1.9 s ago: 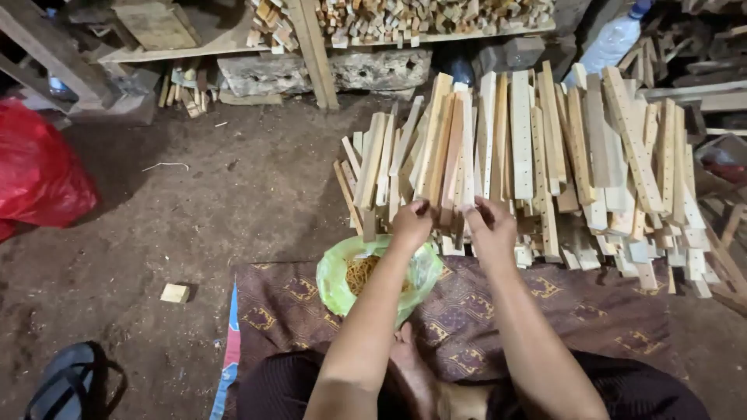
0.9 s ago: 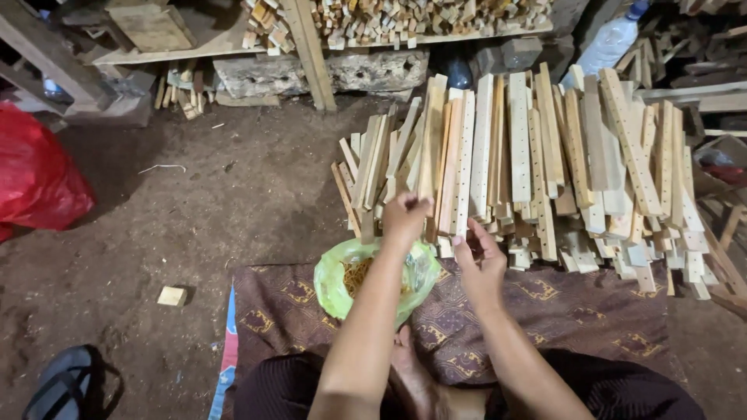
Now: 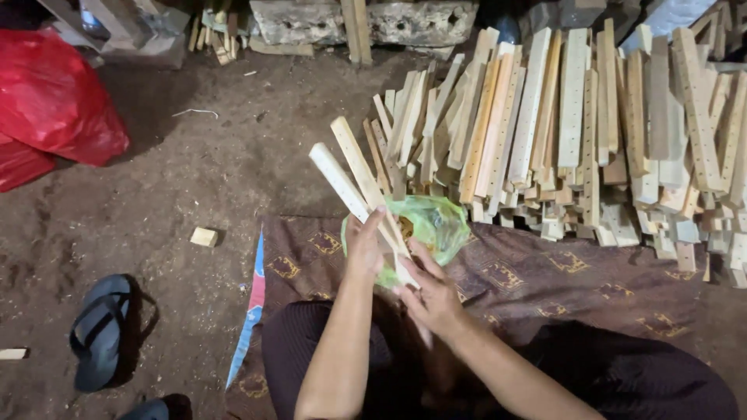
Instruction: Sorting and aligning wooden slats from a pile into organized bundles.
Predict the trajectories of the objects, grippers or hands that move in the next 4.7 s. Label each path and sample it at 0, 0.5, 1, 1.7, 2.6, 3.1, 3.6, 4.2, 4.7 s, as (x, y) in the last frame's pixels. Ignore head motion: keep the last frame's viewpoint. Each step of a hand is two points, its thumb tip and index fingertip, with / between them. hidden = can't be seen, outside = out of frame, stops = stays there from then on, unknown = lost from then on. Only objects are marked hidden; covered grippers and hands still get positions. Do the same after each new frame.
bundle of pale wooden slats: (368, 212) (361, 236) (362, 230) (373, 222) (386, 223) (369, 225) (377, 221) (373, 216) (378, 227)
left hand: (382, 210)/(369, 202) (367, 216)/(367, 217) (359, 211)/(361, 213) (383, 211)/(381, 214) (389, 223)/(402, 208) (379, 218)/(374, 214) (387, 208)/(386, 208) (380, 213)/(386, 209) (389, 225)/(386, 212)
right hand: (396, 284)/(398, 256) (392, 280)/(387, 269) (385, 285)/(382, 273) (391, 268)/(392, 261) (400, 291)/(407, 266) (393, 270)/(398, 247) (411, 120)/(417, 128) (390, 257)/(390, 235) (406, 257)/(414, 227)

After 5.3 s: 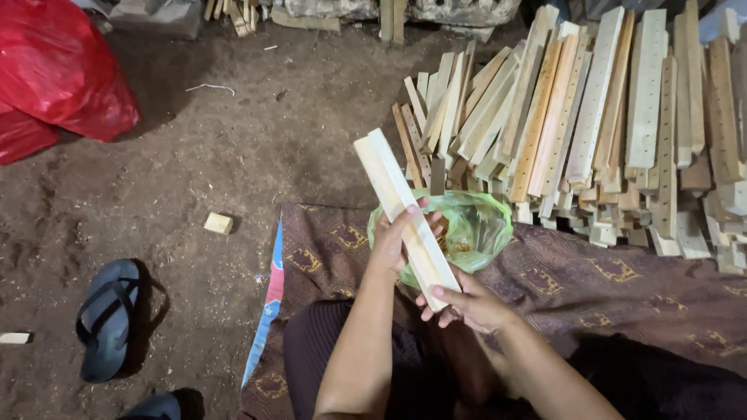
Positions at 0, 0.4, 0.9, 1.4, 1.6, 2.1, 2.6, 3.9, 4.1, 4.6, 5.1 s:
bundle of pale wooden slats: (409, 222) (408, 223) (376, 225) (421, 243) (425, 246) (427, 252) (429, 253) (444, 273) (447, 281) (443, 273) (450, 275)
left hand: (413, 207)/(408, 202) (410, 208)/(405, 205) (381, 203)/(380, 198) (435, 229)/(429, 224) (444, 238)/(428, 221) (441, 240)/(426, 238) (440, 241)/(432, 237) (463, 270)/(462, 256) (468, 273)/(464, 262) (457, 259)/(455, 253) (471, 266)/(464, 255)
right hand: (435, 286)/(427, 267) (510, 253)/(458, 236) (432, 264)/(432, 267) (442, 238)/(440, 239) (440, 237)/(436, 233) (447, 230)/(444, 224) (456, 220)/(454, 218) (484, 176)/(478, 178) (467, 181)/(464, 196) (466, 231)/(462, 218) (503, 227)/(495, 249)

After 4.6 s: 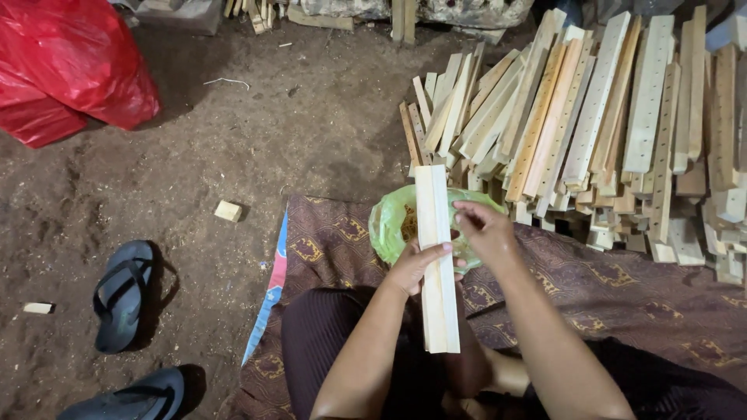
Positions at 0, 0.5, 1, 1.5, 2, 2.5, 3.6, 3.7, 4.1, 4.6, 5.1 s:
bundle of pale wooden slats: (437, 259) (443, 261) (456, 289) (454, 296) (423, 261) (440, 260) (457, 283) (473, 263) (475, 240) (473, 243) (472, 237)
yellow rubber band: hidden hidden (482, 205) (480, 225) (420, 232) (436, 222) (463, 231) (464, 229) (470, 223) (477, 215) (478, 214)
left hand: (450, 246)/(449, 241) (463, 252)/(458, 243) (477, 290)/(480, 283) (472, 296)/(474, 291) (429, 237)/(424, 237) (454, 257)/(436, 229) (475, 283)/(469, 270) (484, 309)/(475, 289) (473, 323)/(475, 306) (470, 325)/(472, 313) (449, 295)/(473, 277)
right hand: (459, 219)/(457, 206) (495, 215)/(486, 236) (468, 220)/(465, 189) (476, 211)/(458, 197) (491, 227)/(484, 224) (448, 193)/(458, 168) (463, 205)/(450, 210) (484, 184)/(473, 187) (475, 195)/(462, 195) (477, 190)/(459, 188) (469, 206)/(466, 211)

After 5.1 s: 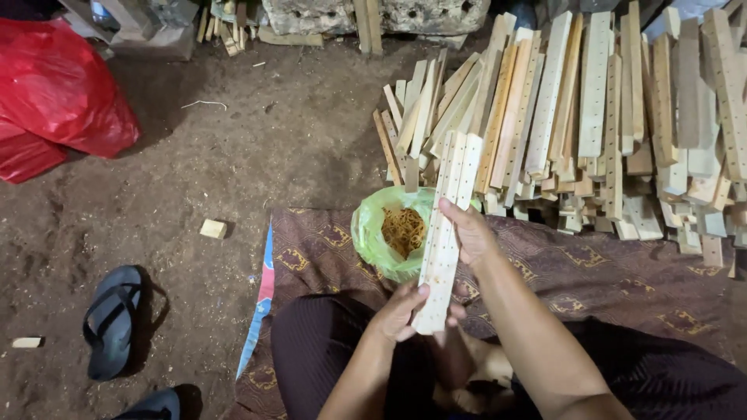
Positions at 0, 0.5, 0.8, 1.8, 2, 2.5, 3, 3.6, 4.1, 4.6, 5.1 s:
bundle of pale wooden slats: (447, 232) (441, 236) (423, 243) (428, 242) (418, 250) (414, 234) (341, 185) (286, 132) (276, 107) (276, 111) (270, 125)
yellow rubber band: (451, 210) (443, 216) (421, 219) (427, 223) (422, 222) (411, 218) (341, 169) (285, 128) (276, 107) (275, 110) (271, 114)
left hand: (429, 289)/(452, 271) (444, 292)/(453, 280) (440, 270)/(435, 266) (438, 278)/(435, 268) (434, 282)/(430, 275) (423, 269)/(416, 265) (348, 237)/(339, 239) (301, 179)/(278, 164) (287, 155)/(266, 142) (284, 157)/(264, 147) (234, 225)/(224, 216)
right hand: (442, 204)/(440, 208) (436, 201)/(434, 204) (423, 229)/(429, 202) (434, 172)/(422, 180) (407, 220)/(404, 216) (412, 202)/(409, 205) (340, 194)/(350, 182) (287, 161)/(303, 141) (279, 143)/(287, 122) (277, 146)/(285, 124) (279, 189)/(284, 172)

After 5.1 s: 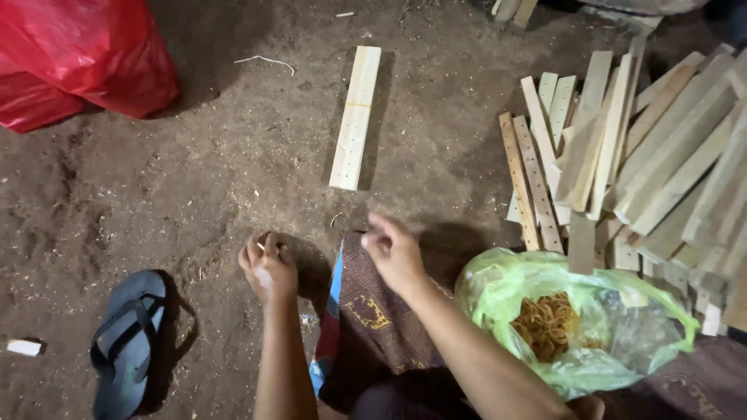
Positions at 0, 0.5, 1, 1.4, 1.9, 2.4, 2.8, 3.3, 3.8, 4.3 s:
bunch of white and orange drilled slats: hidden hidden hidden outside outside outside outside (607, 320) (673, 346) (709, 359)
left hand: (284, 252)/(273, 238) (279, 358)/(257, 349) (698, 296)/(675, 274) (739, 294)/(687, 264) outside/(698, 299) (744, 363)/(702, 330) (737, 390)/(689, 349) (630, 343)/(609, 327) (711, 376)/(680, 352) (715, 359)/(710, 353)
right hand: (362, 240)/(370, 213) (574, 358)/(570, 340) outside outside outside (736, 405)/(729, 378) outside/(733, 415) outside outside outside

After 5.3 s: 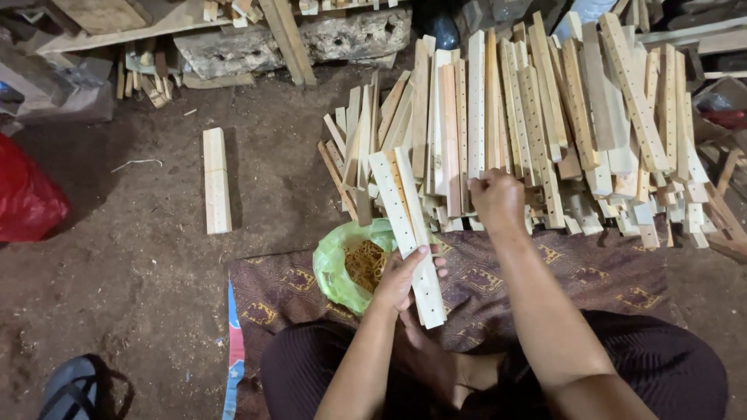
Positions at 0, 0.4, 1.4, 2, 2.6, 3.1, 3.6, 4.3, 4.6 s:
bunch of white and orange drilled slats: (407, 237) (408, 234) (396, 234) (405, 253) (393, 250) (394, 254) stops
left hand: (426, 247)/(430, 245) (422, 251)/(431, 248) (433, 251)/(414, 239) (428, 280)/(425, 223) (412, 257)/(410, 228) (401, 252)/(411, 236) (402, 253)/(407, 241) (405, 244)/(408, 244) (371, 242)/(398, 232)
right hand: (467, 186)/(480, 186) (447, 311)/(445, 303) (440, 320)/(454, 291) (432, 330)/(437, 273) (437, 317)/(433, 269) (428, 328)/(428, 274) (429, 328)/(428, 273) (414, 324)/(434, 276) (427, 306)/(436, 278)

